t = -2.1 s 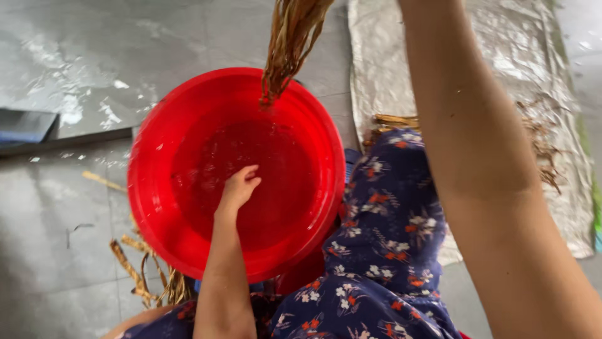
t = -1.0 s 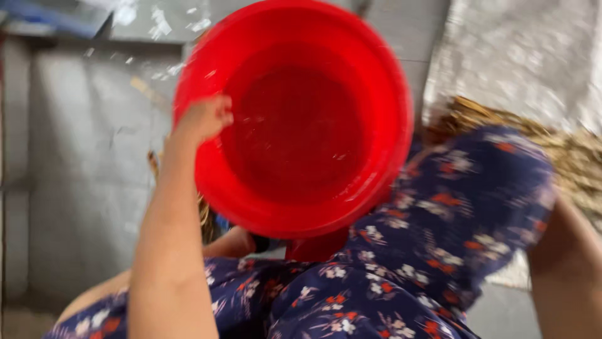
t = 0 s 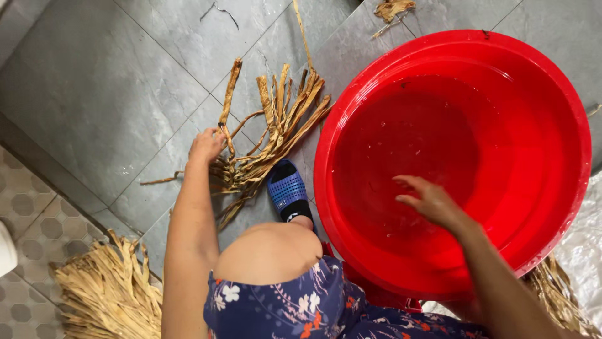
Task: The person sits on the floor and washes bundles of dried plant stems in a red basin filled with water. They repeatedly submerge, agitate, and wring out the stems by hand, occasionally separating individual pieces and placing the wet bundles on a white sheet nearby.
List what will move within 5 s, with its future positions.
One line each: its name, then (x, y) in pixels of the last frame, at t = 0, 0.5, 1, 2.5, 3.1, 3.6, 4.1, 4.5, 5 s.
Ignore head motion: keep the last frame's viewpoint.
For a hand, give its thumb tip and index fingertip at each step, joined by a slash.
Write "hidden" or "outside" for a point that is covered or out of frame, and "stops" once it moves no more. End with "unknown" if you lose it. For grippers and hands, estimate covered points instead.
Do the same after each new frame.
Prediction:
bundle of tan plant stems with curly ends: (262, 146) (269, 148) (269, 147) (278, 89) (598, 69) (431, 172) (396, 196) (482, 191) (513, 188)
single long tan stem: (305, 42) (305, 42) (305, 42) hidden hidden (540, 185) (465, 162) (565, 121) outside
left hand: (224, 135)/(214, 129) (236, 117)/(231, 123) (238, 129)/(229, 123) (284, 93)/(277, 81) (512, 98)/(541, 35) (408, 186)/(416, 161) (377, 217)/(379, 189) (449, 204)/(442, 189) (476, 178)/(456, 159)
right hand: (399, 199)/(398, 179) (390, 205)/(390, 189) (387, 199)/(389, 187) (395, 196)/(397, 182) (549, 177)/(532, 92) (444, 178)/(453, 166) (407, 184)/(405, 178) (465, 178)/(463, 162) (498, 182)/(498, 159)

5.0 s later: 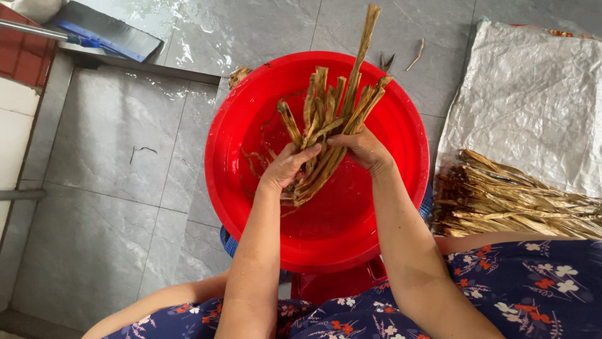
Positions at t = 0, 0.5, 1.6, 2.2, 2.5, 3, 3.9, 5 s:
bundle of tan plant stems with curly ends: (323, 141) (321, 144) (265, 149) (309, 140) (315, 136) (314, 138) (317, 139) (330, 141)
single long tan stem: (359, 61) (309, 65) (440, 100) hidden hidden hidden hidden hidden
left hand: (316, 147)/(320, 141) (337, 161)/(336, 146) (275, 150)/(273, 133) (320, 149)/(323, 140) (312, 138)/(313, 124) (303, 137)/(307, 125) (313, 133)/(315, 130) (324, 144)/(322, 132)
right hand: (331, 141)/(324, 125) (317, 144)/(317, 126) (508, 68)/(479, 58) (325, 111)/(320, 94) (333, 105)/(337, 81) (339, 107)/(341, 85) (329, 118)/(330, 108) (343, 113)/(339, 102)

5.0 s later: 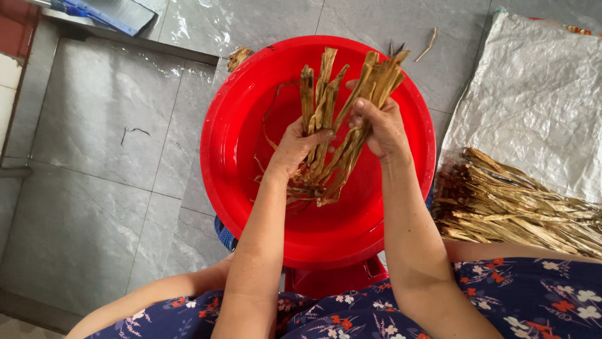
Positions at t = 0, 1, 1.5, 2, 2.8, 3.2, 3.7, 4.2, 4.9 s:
bundle of tan plant stems with curly ends: (339, 130) (332, 128) (335, 130) (339, 138) (349, 140) (343, 136) (335, 146) (323, 139) (339, 132)
left hand: (332, 133)/(329, 120) (320, 118)/(323, 112) (320, 122)/(321, 114) (324, 132)/(331, 122) (302, 117)/(304, 109) (301, 111)/(307, 110) (294, 102)/(310, 97) (274, 99)/(291, 97) (350, 154)/(347, 123)
right hand: (356, 102)/(351, 89) (342, 110)/(342, 104) (347, 104)/(348, 101) (348, 105)/(348, 101) (361, 103)/(361, 97) (359, 105)/(361, 101) (326, 120)/(328, 112) (309, 139)/(309, 126) (328, 119)/(330, 93)

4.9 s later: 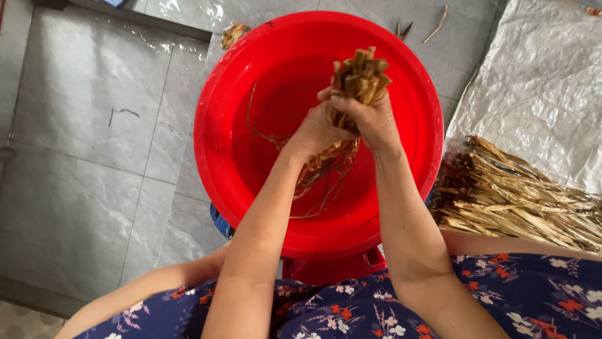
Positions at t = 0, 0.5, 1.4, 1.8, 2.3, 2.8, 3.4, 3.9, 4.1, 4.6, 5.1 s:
bundle of tan plant stems with curly ends: (346, 113) (439, 80) (323, 157) (361, 104) (321, 162) (321, 136) (317, 126) (319, 133) (305, 122) (311, 88) (251, 70)
left hand: (356, 136)/(354, 102) (278, 146)/(275, 132) (317, 171)/(315, 174) (343, 87)/(351, 80) (327, 124)/(329, 134) (316, 98)/(330, 100) (305, 87)/(321, 83) (300, 97)/(306, 106) (297, 102)/(316, 104) (322, 63)/(321, 71) (229, 41)/(230, 40)
right hand: (335, 98)/(338, 69) outside/(587, 68) (330, 165)/(334, 161) (352, 89)/(350, 85) (320, 129)/(319, 142) (328, 89)/(338, 87) (310, 94)/(326, 75) (376, 93)/(369, 100) (303, 111)/(313, 103) (331, 120)/(319, 112) (374, 98)/(375, 92)

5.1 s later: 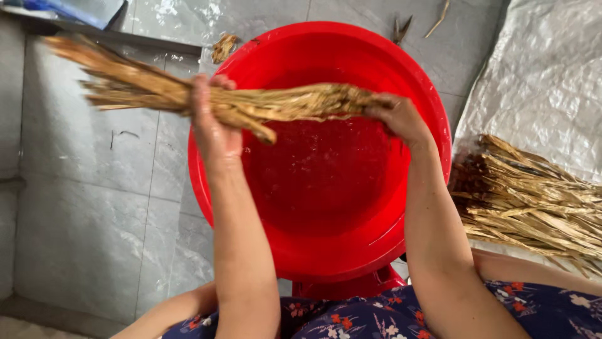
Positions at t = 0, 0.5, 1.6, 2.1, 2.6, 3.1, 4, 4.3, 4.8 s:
bundle of tan plant stems with curly ends: (230, 102) (271, 114) (262, 122) (271, 125) (308, 126) (253, 125) (189, 117) (284, 135) (221, 107)
left hand: (199, 83)/(203, 78) (246, 115)/(243, 98) (240, 118)/(255, 98) (253, 109)/(262, 115) (320, 131)/(312, 126) (254, 111)/(255, 113) (169, 89)/(183, 107) (282, 123)/(283, 132) (235, 91)/(237, 95)
right hand: (368, 109)/(369, 100) (295, 132)/(295, 129) (317, 121)/(309, 113) (302, 114)/(289, 128) (332, 119)/(324, 123) (345, 115)/(335, 119) (373, 94)/(381, 97) (303, 122)/(296, 127) (376, 99)/(378, 99)

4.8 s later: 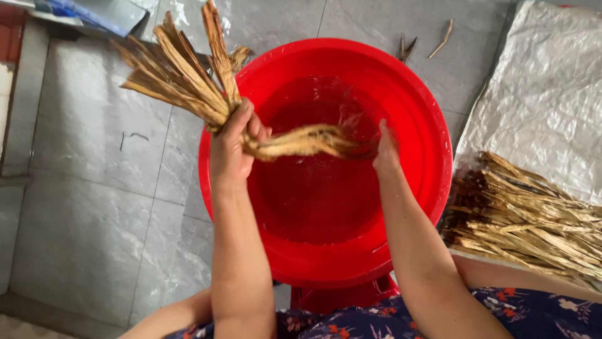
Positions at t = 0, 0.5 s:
bundle of tan plant stems with curly ends: (235, 122) (306, 175)
left hand: (249, 107)/(250, 111) (293, 183)/(290, 190)
right hand: (382, 119)/(384, 120) (319, 176)/(322, 157)

